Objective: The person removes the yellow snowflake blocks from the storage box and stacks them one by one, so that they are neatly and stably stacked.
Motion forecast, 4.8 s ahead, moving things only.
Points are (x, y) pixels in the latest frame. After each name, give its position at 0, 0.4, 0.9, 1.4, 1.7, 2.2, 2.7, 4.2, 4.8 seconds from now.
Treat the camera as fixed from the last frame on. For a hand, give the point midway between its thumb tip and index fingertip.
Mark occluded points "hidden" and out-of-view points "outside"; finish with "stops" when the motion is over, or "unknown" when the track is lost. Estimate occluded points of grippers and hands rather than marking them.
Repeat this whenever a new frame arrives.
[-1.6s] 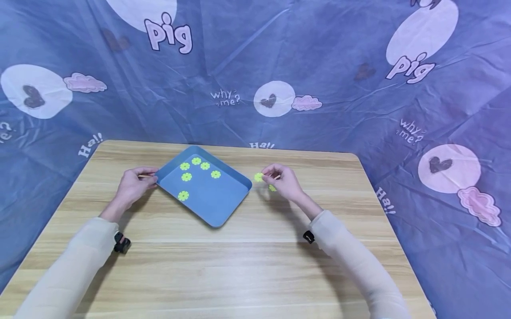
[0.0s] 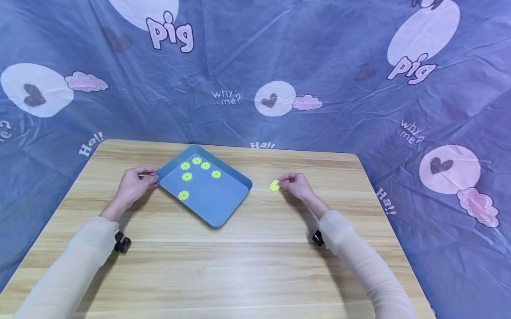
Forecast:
right hand: (283, 183) (283, 184) (283, 185) (282, 185) (282, 185) (279, 177) (259, 171) (219, 174) (214, 176)

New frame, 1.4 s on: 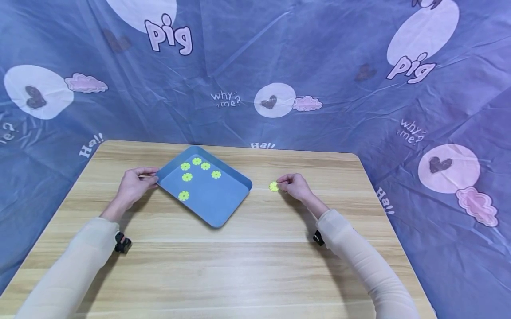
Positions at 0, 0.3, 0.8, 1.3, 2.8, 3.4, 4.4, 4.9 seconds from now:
right hand: (282, 185) (282, 185) (279, 177) (259, 171) (219, 175) (214, 177) (214, 181) (213, 182)

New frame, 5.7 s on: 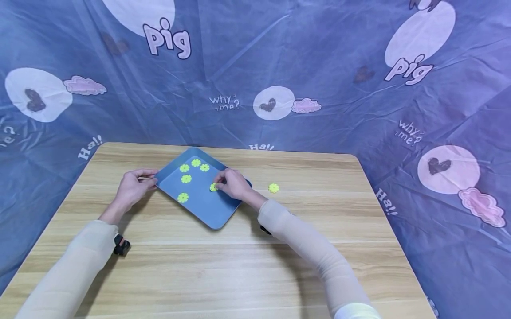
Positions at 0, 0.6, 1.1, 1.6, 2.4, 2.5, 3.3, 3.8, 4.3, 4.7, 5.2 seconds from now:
yellow snowflake block: (214, 187) (222, 183) (238, 180) (255, 179) (273, 184) stops
right hand: (217, 185) (227, 183) (244, 180) (263, 178) (282, 183) (283, 185) (284, 187) (284, 187) (283, 187) (282, 182) (263, 178)

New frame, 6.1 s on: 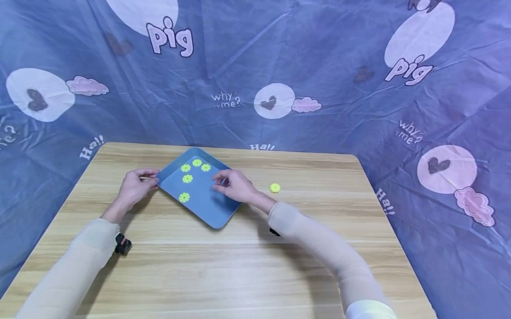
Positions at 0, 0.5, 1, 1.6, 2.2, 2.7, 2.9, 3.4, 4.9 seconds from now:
yellow snowflake block: (184, 198) (184, 198) (184, 198) (184, 193) (186, 193) (191, 193) (195, 190) (204, 187) (255, 177)
right hand: (216, 185) (199, 190) (191, 195) (185, 193) (187, 194) (196, 191) (200, 189) (209, 186) (263, 178)

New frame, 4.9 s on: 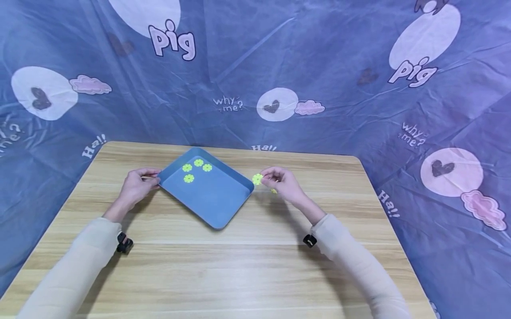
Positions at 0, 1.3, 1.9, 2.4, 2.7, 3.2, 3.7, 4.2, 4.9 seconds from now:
yellow snowflake block: (258, 179) (277, 186) stops
right hand: (266, 179) (286, 187) (286, 186) (286, 187) (285, 187) (281, 182) (260, 178) (237, 177) (215, 178)

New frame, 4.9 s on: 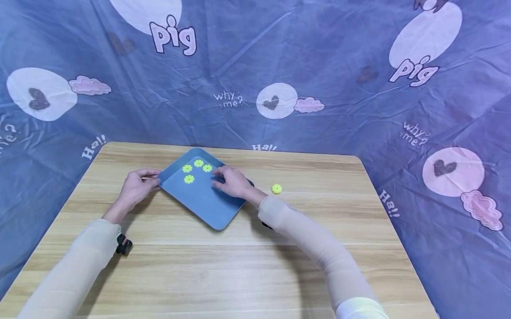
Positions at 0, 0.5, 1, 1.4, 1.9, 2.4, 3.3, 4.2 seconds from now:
yellow snowflake block: (208, 168) (208, 168) (207, 169) (208, 177) (208, 181) (207, 180) (210, 184) (212, 182)

